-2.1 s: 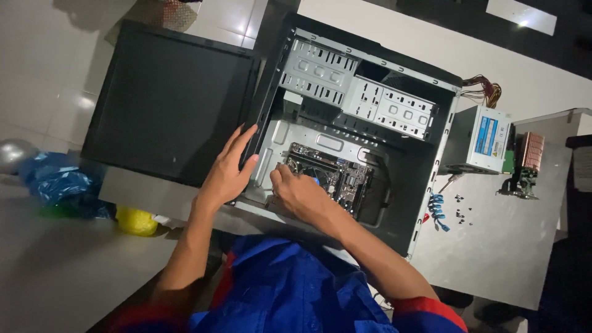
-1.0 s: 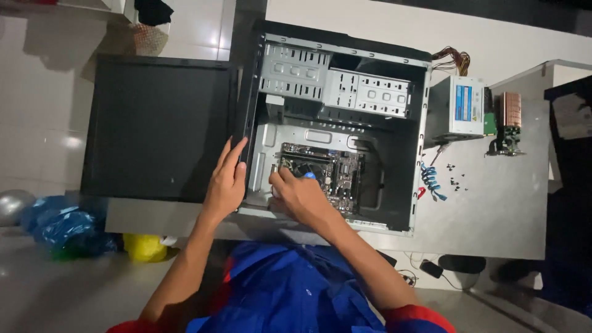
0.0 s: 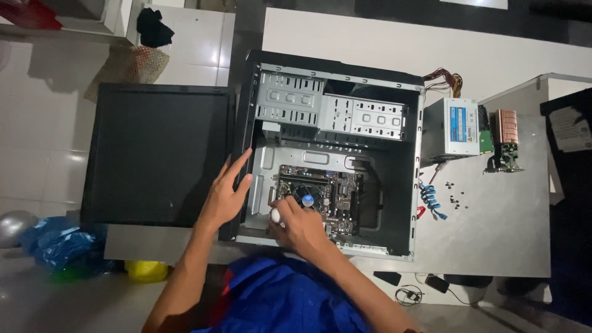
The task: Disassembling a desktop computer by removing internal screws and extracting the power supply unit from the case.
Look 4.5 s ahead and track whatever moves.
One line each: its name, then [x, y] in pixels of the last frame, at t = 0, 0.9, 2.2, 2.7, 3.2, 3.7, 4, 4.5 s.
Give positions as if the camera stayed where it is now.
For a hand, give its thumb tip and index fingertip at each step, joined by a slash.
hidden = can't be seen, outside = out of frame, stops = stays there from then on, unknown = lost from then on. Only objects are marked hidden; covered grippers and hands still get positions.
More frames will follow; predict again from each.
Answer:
red-handled screwdriver with white end cap: [276, 216] [274, 220] [313, 219] [504, 227] [477, 229] [478, 238] stops
left hand: [247, 176]/[251, 153] [248, 176]/[250, 153] [250, 177]/[251, 154] [256, 183]/[252, 154] [257, 185]/[253, 156] [252, 185]/[249, 157] [249, 184]/[240, 154] [216, 185]/[201, 168]
right hand: [272, 223]/[274, 209] [267, 229]/[270, 213] [311, 226]/[316, 207] [493, 229]/[486, 223] [467, 235]/[485, 236] [445, 210]/[450, 199] [410, 198]/[418, 180] [408, 194]/[415, 175]

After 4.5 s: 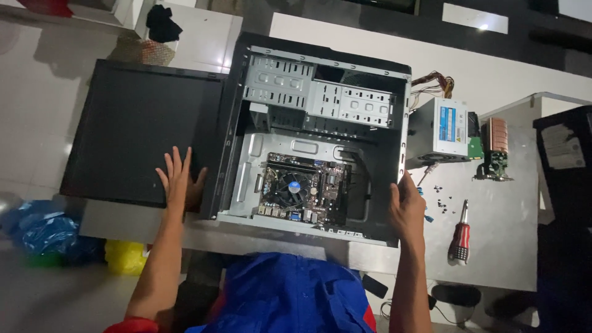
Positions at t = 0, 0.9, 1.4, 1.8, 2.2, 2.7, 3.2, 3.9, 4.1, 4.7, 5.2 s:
grey power supply unit with cables: [439, 130] [439, 130] [439, 130] [439, 130] [439, 130] [439, 130] [439, 130] [439, 130] [439, 130] [436, 132] [479, 111]
left hand: [204, 167]/[189, 148] [206, 175]/[192, 148] [198, 170]/[199, 150] [197, 174]/[207, 153] [193, 182]/[209, 160] [200, 195]/[209, 162] [193, 166]/[194, 156] [291, 110]/[293, 103] [286, 104]/[290, 102] stops
right hand: [394, 185]/[402, 167] [393, 179]/[402, 164] [393, 181]/[401, 165] [395, 183]/[403, 167] [395, 182]/[402, 165] [396, 184]/[404, 167] [395, 184]/[404, 169] [378, 164]/[388, 145] [404, 155]/[408, 161] [433, 132]/[467, 124] [495, 117]/[512, 109]

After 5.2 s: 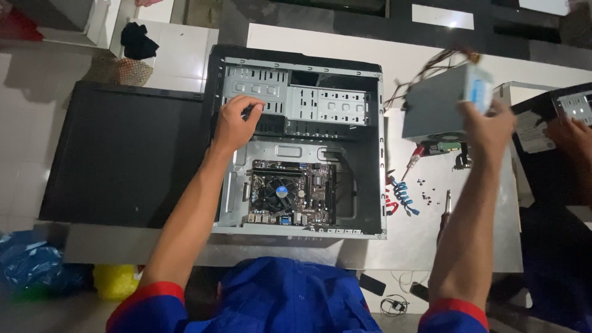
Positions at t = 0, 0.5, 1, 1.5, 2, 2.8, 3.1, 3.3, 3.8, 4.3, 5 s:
grey power supply unit with cables: [446, 102] [481, 72] [361, 93] [325, 121] [375, 107] [311, 145] [283, 155] [284, 154] [297, 182] [293, 185] [279, 157]
left hand: [259, 106]/[265, 105] [260, 107]/[265, 102] [318, 89]/[299, 34] outside [264, 59]/[274, 84] [279, 138]/[277, 89] [272, 99]/[302, 114] [277, 112]/[302, 123] [287, 138]/[305, 134] [280, 148]/[296, 140] [238, 152]/[253, 145]
right hand: [460, 106]/[475, 98] [530, 92]/[505, 64] [409, 108]/[382, 94] [376, 124]/[347, 110] [381, 116]/[345, 99] [328, 128]/[325, 119] [328, 127]/[333, 93] [332, 101]/[301, 101] [339, 62]/[364, 45] [334, 35]/[346, 16] [333, 9]/outside

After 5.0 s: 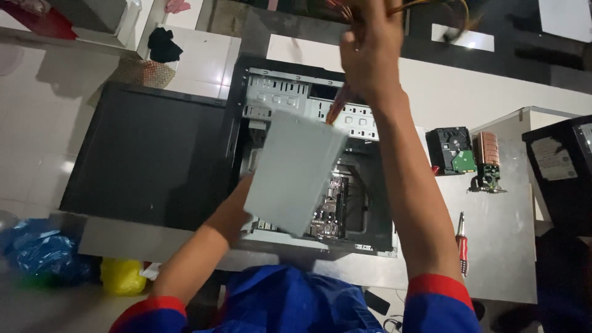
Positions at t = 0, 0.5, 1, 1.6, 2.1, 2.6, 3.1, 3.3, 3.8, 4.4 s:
grey power supply unit with cables: [294, 173] [296, 147] [295, 145] [282, 163] [263, 183] [260, 191] [255, 194] [255, 196] [252, 194] [243, 195]
left hand: [254, 164]/[269, 158] [262, 152]/[276, 148] [271, 147]/[284, 144] [270, 153]/[255, 140] [229, 174]/[220, 153] [239, 177]/[240, 159] [256, 208]/[236, 159] [251, 205]/[239, 159] [246, 198]/[238, 158] [242, 193]/[232, 156]
right hand: [359, 37]/outside [334, 61]/[335, 51] [318, 81]/[313, 72] [285, 154]/[300, 128] [255, 177]/[276, 150] [238, 186]/[259, 157] [230, 187]/[255, 163] [232, 190]/[256, 165] [228, 186]/[254, 168] [233, 183]/[244, 163]

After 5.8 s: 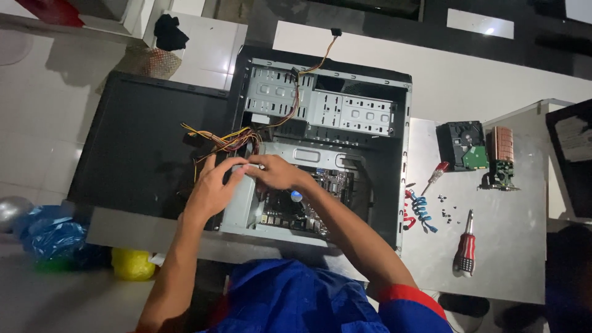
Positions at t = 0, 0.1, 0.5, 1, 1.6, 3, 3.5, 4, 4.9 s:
grey power supply unit with cables: [240, 196] [241, 197] [243, 195] [242, 197] [244, 199] [243, 197] [243, 196] [249, 180] [269, 172]
left hand: [242, 169]/[247, 163] [238, 169]/[246, 163] [240, 218]/[235, 190] [234, 231]/[241, 217] [232, 232]/[239, 217] [216, 227]/[239, 211] [217, 225]/[240, 208] [234, 226]/[229, 195] [268, 212]/[279, 189]
right hand: [244, 168]/[245, 172] [242, 169]/[242, 171] [241, 170]/[242, 165] [240, 187]/[235, 168] [240, 190]/[243, 172] [244, 186]/[247, 170] [241, 181]/[246, 167] [253, 164]/[251, 147] [275, 156]/[270, 145]

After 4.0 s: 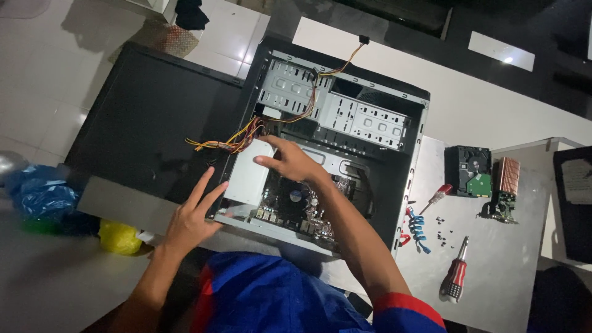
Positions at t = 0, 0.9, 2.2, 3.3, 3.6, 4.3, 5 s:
grey power supply unit with cables: [250, 173] [271, 168] [322, 138] [257, 155] [270, 166] [266, 175] [256, 171]
left hand: [227, 217]/[227, 185] [264, 208]/[279, 186] [252, 175]/[250, 139] [266, 194]/[231, 150] [278, 203]/[256, 169] [266, 197]/[257, 172] [241, 171]/[218, 149]
right hand: [256, 157]/[256, 140] [279, 153]/[276, 141] [352, 118]/[338, 108] [302, 133]/[288, 125] [284, 146]/[285, 140] [274, 155]/[270, 140] [266, 150]/[263, 144]

